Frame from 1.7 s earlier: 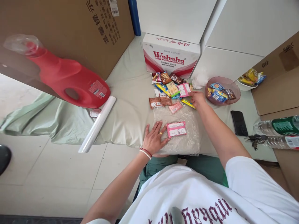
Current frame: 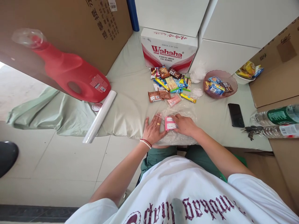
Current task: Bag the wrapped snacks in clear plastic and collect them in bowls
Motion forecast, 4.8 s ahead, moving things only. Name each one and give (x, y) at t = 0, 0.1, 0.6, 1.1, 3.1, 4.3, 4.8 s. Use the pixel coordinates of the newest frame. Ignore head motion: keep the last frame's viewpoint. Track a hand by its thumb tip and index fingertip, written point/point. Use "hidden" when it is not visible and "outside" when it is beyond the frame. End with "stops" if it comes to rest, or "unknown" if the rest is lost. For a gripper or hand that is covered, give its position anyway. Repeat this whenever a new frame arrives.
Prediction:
clear plastic sheet: (178, 138) (178, 138) (163, 127) (162, 124) (188, 123) (180, 121) (169, 118)
left hand: (167, 130)/(162, 115) (167, 130)/(162, 115) (150, 132)/(158, 120) (155, 122)/(155, 125) (161, 113)/(154, 107) (176, 134)/(180, 124) (164, 138)/(170, 136)
right hand: (174, 129)/(171, 117) (173, 129)/(170, 117) (186, 146)/(183, 133) (192, 125)/(190, 126) (177, 131)/(168, 125) (182, 121)/(183, 122) (164, 126)/(167, 120)

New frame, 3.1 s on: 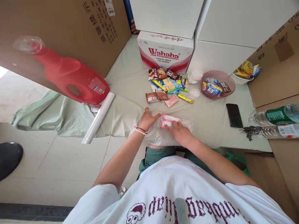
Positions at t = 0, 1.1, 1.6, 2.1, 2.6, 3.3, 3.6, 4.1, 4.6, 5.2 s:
clear plastic sheet: (185, 124) (177, 122) (166, 119) (167, 116) (172, 123) (228, 77) (218, 76) hidden hidden hidden
pink wafer packet: (168, 124) (170, 123) (167, 121) (168, 118) (173, 125) (229, 79) (218, 78) stops
pink wafer packet: (169, 121) (171, 121) (167, 119) (168, 116) (172, 123) (227, 76) (218, 75) stops
clear plastic sheet: (195, 93) (195, 93) (195, 93) (195, 93) (195, 93) (195, 93) (195, 93) (195, 95) (185, 126) (180, 132)
left hand: (158, 114)/(152, 108) (173, 135)/(177, 125) (160, 138)/(167, 137) (152, 132)/(155, 132) (171, 122)/(170, 117) (149, 120)/(147, 116) (151, 123)/(153, 119) (150, 123)/(153, 121) (178, 130)/(174, 123) (166, 126)/(163, 122)
right hand: (175, 132)/(165, 126) (179, 122)/(180, 123) (161, 127)/(164, 121) (166, 121)/(164, 120) (176, 116)/(176, 118) (229, 72)/(225, 74) (216, 69)/(215, 73) (198, 96)/(193, 96) (186, 121)/(188, 123) (196, 128)/(196, 129)

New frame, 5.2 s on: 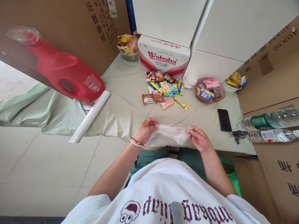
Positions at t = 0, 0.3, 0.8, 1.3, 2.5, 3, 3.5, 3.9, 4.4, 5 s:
clear plastic sheet: (174, 133) (171, 129) (163, 126) (168, 121) (159, 125) (159, 126) (163, 125) (164, 124) (167, 126) (160, 132)
brown snack packet: (158, 98) (158, 98) (158, 98) (158, 98) (158, 98) (158, 98) (158, 98) (158, 98) (157, 97) (163, 127)
white bowl of snacks: (233, 83) (233, 83) (233, 83) (233, 83) (233, 83) (234, 75) stops
left hand: (161, 127)/(158, 122) (162, 129)/(161, 126) (142, 126)/(144, 124) (160, 122)/(159, 125) (148, 124)/(151, 122) (148, 126)/(152, 121) (151, 125)/(154, 117) (153, 126)/(152, 115) (153, 126)/(150, 115) (154, 133)/(152, 123)
right hand: (190, 130)/(189, 130) (181, 128)/(183, 123) (184, 120)/(185, 118) (180, 108)/(181, 108) (236, 96)/(237, 96) (244, 78)/(235, 79) unknown

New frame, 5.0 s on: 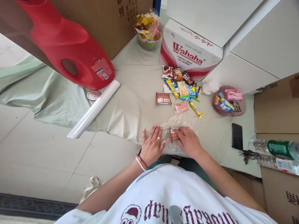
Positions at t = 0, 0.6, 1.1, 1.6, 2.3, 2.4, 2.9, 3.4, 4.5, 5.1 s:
clear plastic sheet: (169, 138) (168, 132) (174, 126) (170, 124) (171, 123) (170, 121) (169, 125) (168, 125) (170, 131) (163, 132)
brown snack packet: (174, 134) (173, 136) (173, 134) (176, 133) (176, 133) (176, 133) (176, 124) (168, 126) (172, 127) (169, 126)
left hand: (164, 141)/(164, 128) (163, 118)/(161, 118) (155, 135)/(168, 130) (160, 140)/(159, 139) (156, 139)/(166, 129) (160, 143)/(173, 134) (165, 141)/(167, 143) (165, 141)/(169, 140) (168, 121)/(162, 107) (165, 120)/(173, 113)
right hand: (179, 139)/(174, 131) (178, 140)/(173, 131) (178, 137)/(172, 129) (184, 150)/(181, 146) (180, 117)/(178, 113) (178, 122)/(175, 120) (176, 130)/(175, 122) (169, 135)/(167, 122) (176, 123)/(169, 122) (173, 136)/(167, 136)

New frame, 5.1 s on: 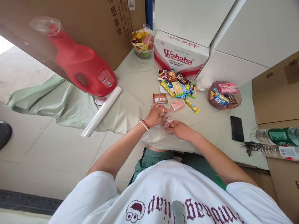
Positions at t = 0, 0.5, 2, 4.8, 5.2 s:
clear plastic sheet: (161, 128) (160, 124) (167, 121) (215, 90) (215, 90)
brown snack packet: (167, 123) (167, 125) (167, 122) (215, 90) (215, 90)
clear bowl of yellow and pink snacks: (143, 43) (143, 43) (143, 43) (140, 58) (135, 82)
left hand: (162, 117)/(169, 110) (154, 125)/(155, 126) (169, 135)/(173, 128) (144, 75)/(143, 68) (138, 104)/(136, 93)
right hand: (171, 131)/(165, 132) (171, 133)/(165, 126) (172, 121)/(170, 122) (207, 139)/(207, 136) (209, 136)/(206, 134)

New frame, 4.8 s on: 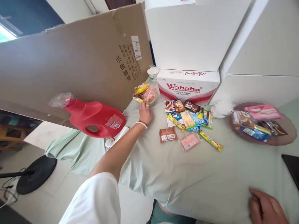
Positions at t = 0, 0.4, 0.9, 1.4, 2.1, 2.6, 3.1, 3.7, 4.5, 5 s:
clear bowl of yellow and pink snacks: (146, 95) (140, 123) stops
clear plastic sheet: (223, 109) (223, 109) (224, 107) (235, 115) (199, 175) (215, 173) (202, 170) (180, 172) (196, 175) (198, 179)
left hand: (151, 110)/(150, 103) (144, 147)/(141, 134) (150, 172)/(154, 167) (151, 172)/(151, 170) (200, 184)/(197, 177) (186, 180)/(182, 177) (186, 168)/(185, 172) (161, 170)/(158, 166) (173, 159)/(170, 167) (178, 178)/(182, 167)
right hand: (250, 200)/(248, 192) (253, 197)/(246, 191) (234, 100)/(234, 100) (241, 115)/(245, 119) (207, 198)/(206, 188) (231, 178)/(226, 172) (200, 206)/(195, 199) (197, 167)/(198, 168) (230, 196)/(224, 193) (226, 195)/(227, 195)

